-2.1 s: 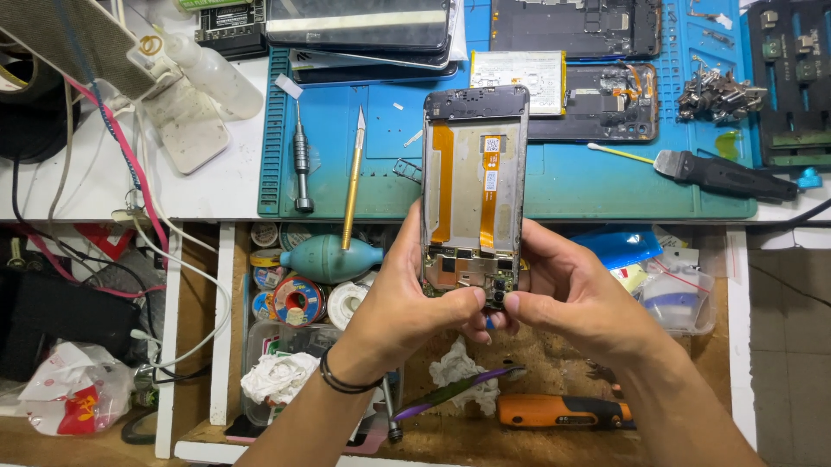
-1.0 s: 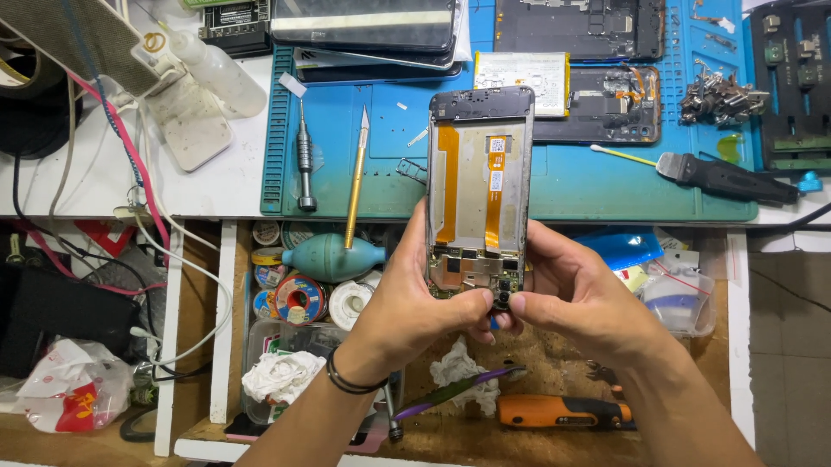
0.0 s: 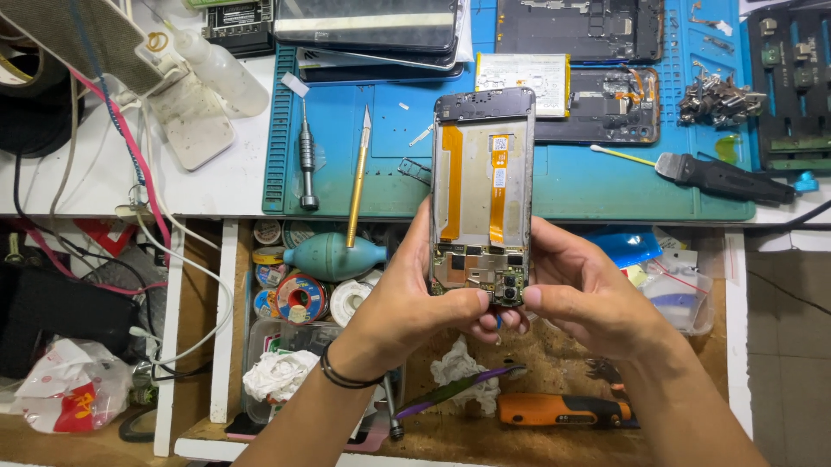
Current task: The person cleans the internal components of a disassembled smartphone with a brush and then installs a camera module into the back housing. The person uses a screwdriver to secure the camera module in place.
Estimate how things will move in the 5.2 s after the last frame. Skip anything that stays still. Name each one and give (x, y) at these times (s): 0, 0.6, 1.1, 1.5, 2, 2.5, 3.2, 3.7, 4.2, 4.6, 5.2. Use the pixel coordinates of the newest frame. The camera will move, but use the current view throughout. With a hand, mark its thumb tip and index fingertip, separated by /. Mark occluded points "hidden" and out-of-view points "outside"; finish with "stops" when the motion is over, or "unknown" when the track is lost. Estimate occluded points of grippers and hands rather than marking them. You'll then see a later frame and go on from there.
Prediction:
open smartphone chassis with orange flex cables: (482, 200) (478, 203) (480, 203) (480, 202) (481, 201) (482, 203) (482, 198) (483, 198) (484, 198) (525, 171) (521, 176)
left hand: (492, 293)/(480, 202) (495, 287)/(475, 203) (496, 286)/(452, 171) (493, 276)/(455, 176) (496, 274)/(463, 188) (488, 280)/(447, 174) (493, 271)/(458, 186) (492, 271)/(463, 186) (484, 274)/(444, 169) (458, 296)/(470, 233) (496, 298)/(522, 255)
right hand: (523, 293)/(481, 226) (525, 259)/(481, 222) (521, 260)/(479, 228) (519, 262)/(478, 229) (518, 263)/(477, 230) (519, 262)/(480, 232) (516, 263)/(476, 230) (515, 264)/(475, 234) (521, 259)/(479, 229) (545, 242)/(507, 207) (548, 245)/(505, 213)

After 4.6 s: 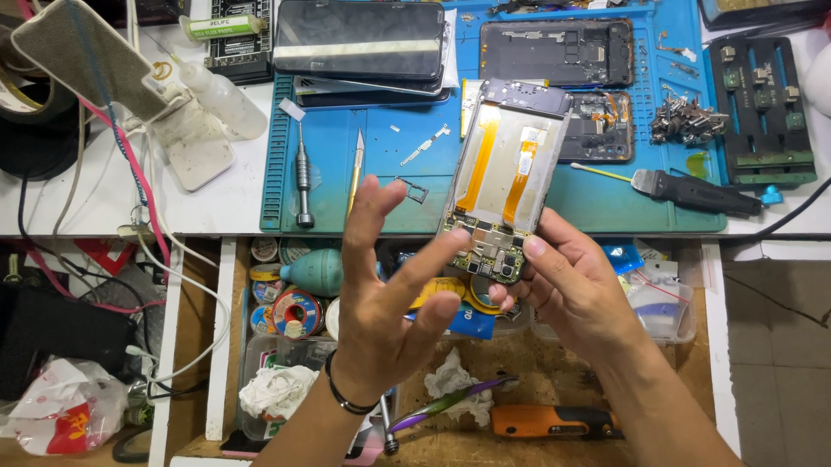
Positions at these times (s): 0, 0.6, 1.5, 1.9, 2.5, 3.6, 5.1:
open smartphone chassis with orange flex cables: (506, 179) (503, 183) (520, 169) (499, 194) (473, 258) (537, 251) (642, 244)
left hand: (443, 292)/(454, 234) (480, 295)/(504, 256) (436, 293)/(359, 178) (483, 284)/(365, 193) (413, 320)/(313, 151) (484, 284)/(499, 247) (497, 110)/(540, 50)
right hand: (526, 243)/(491, 213) (528, 247)/(490, 219) (526, 241)/(504, 199) (488, 261)/(494, 208) (556, 317)/(477, 229) (635, 233)/(506, 207) (779, 187)/(612, 183)

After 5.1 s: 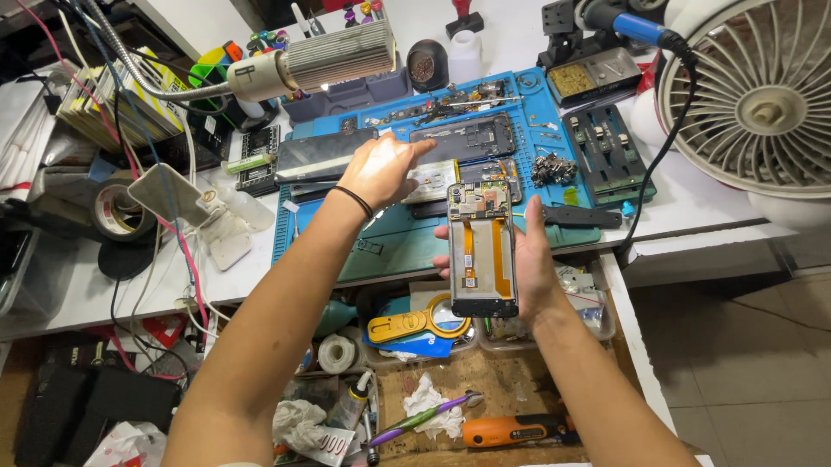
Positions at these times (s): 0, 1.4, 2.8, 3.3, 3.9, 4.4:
open smartphone chassis with orange flex cables: (482, 249) (428, 283) (426, 288) (429, 286) (419, 305) (414, 300)
silver camera cover bracket: hidden (335, 254) (378, 262) (381, 256) (373, 255) (380, 256)
left hand: (412, 184)/(430, 144) (327, 257)/(320, 234) (385, 276)/(372, 246) (384, 275)/(373, 251) (368, 276)/(359, 252) (371, 281)/(364, 256)
right hand: (540, 199)/(458, 215) (445, 231)/(407, 252) (476, 228)/(413, 248) (480, 225)/(414, 245) (438, 248)/(405, 254) (425, 248)/(394, 258)

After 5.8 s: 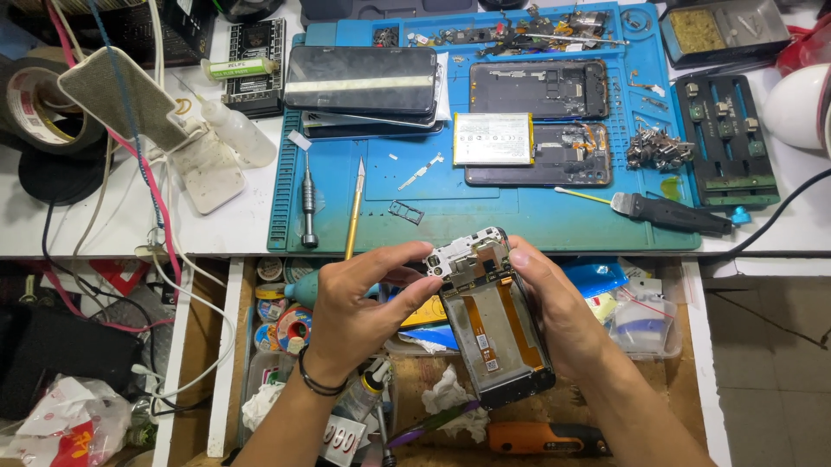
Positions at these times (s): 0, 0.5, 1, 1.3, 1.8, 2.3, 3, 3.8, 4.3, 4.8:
silver camera cover bracket: (462, 250) (476, 261) stops
left hand: (439, 284)/(432, 250) (450, 293)/(448, 256) (453, 291)/(453, 254) (451, 289)/(450, 255) (451, 287)/(455, 256) (452, 288)/(454, 256) (454, 292)/(451, 255) (455, 289)/(450, 253) (431, 282)/(438, 244) (462, 302)/(465, 263)
right hand: (516, 251)/(464, 244) (488, 261)/(463, 271) (478, 266)/(464, 271) (473, 271)/(459, 268) (471, 272)/(457, 265) (468, 271)/(458, 270) (470, 271)/(461, 267) (474, 272)/(463, 263) (477, 271)/(463, 261) (478, 272)/(466, 269)

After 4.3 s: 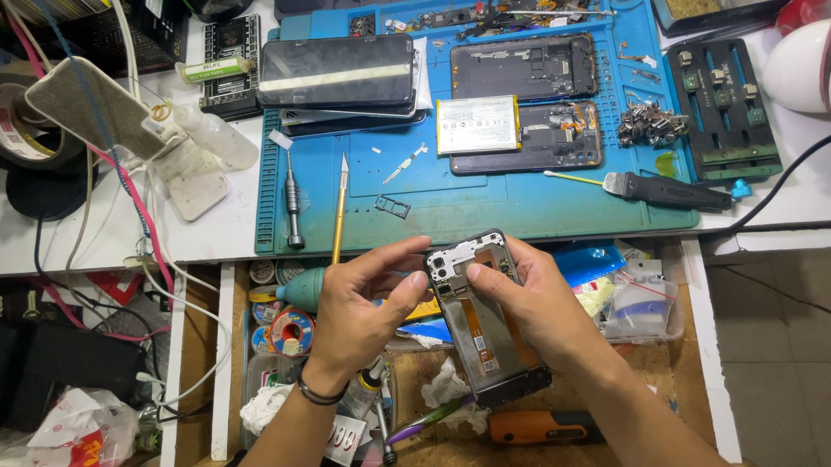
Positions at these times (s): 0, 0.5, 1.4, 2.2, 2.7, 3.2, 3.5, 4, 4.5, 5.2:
open smartphone chassis with orange flex cables: (488, 318) (485, 313) (487, 315) (482, 320) (484, 319) (483, 321) (485, 314) (483, 315) (474, 312) (470, 313)
silver camera cover bracket: (465, 254) (465, 251) (470, 258) (461, 269) (463, 268) (461, 271) (467, 260) stops
left hand: (417, 280)/(423, 240) (450, 298)/(453, 257) (452, 305)/(459, 265) (424, 277)/(437, 262) (419, 275)/(434, 258) (424, 282)/(434, 264) (438, 289)/(446, 269) (440, 287)/(445, 274) (456, 282)/(459, 262) (455, 273)/(461, 269)
right hand: (462, 266)/(450, 255) (465, 266)/(454, 263) (468, 261)/(459, 279) (456, 268)/(462, 285) (454, 266)/(459, 281) (454, 269)/(458, 282) (461, 259)/(463, 275) (458, 263)/(462, 278) (462, 256)/(462, 268) (462, 258)/(458, 268)

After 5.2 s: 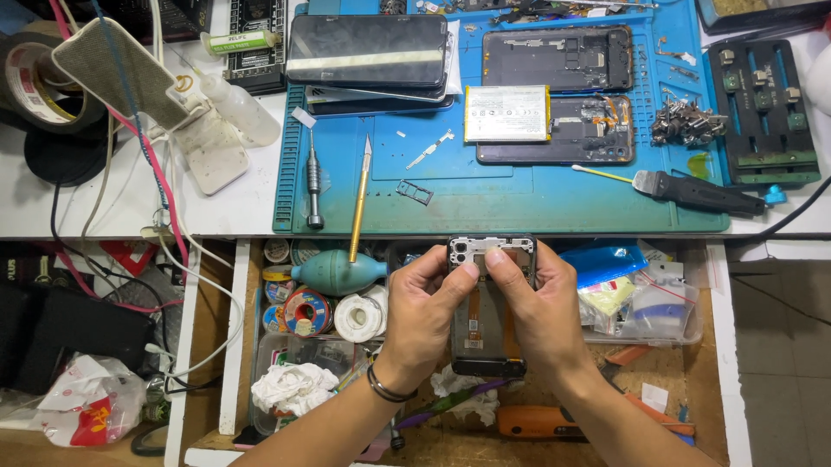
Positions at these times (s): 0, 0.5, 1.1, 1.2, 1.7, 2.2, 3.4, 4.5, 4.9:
open smartphone chassis with orange flex cables: (491, 305) (493, 306) (492, 307) (494, 307) (499, 310) (496, 310) (506, 327) (503, 336) (506, 339)
silver camera cover bracket: (488, 249) (493, 248) (492, 250) (493, 249) (495, 247) (491, 250) (500, 260) (490, 274) (489, 277)
left hand: (477, 264)/(483, 260) (482, 263)/(490, 261) (476, 264)/(486, 261) (477, 265)/(484, 264) (461, 262)/(472, 251) (459, 263)/(470, 254) (463, 273)/(470, 257) (451, 276)/(458, 262) (449, 278)/(461, 266)
right hand: (487, 249)/(481, 258) (488, 248)/(482, 257) (488, 250)/(482, 259) (489, 250)/(483, 259) (496, 246)/(487, 253) (495, 249)/(484, 256) (501, 253)/(497, 279) (488, 269)/(487, 294) (483, 274)/(482, 297)

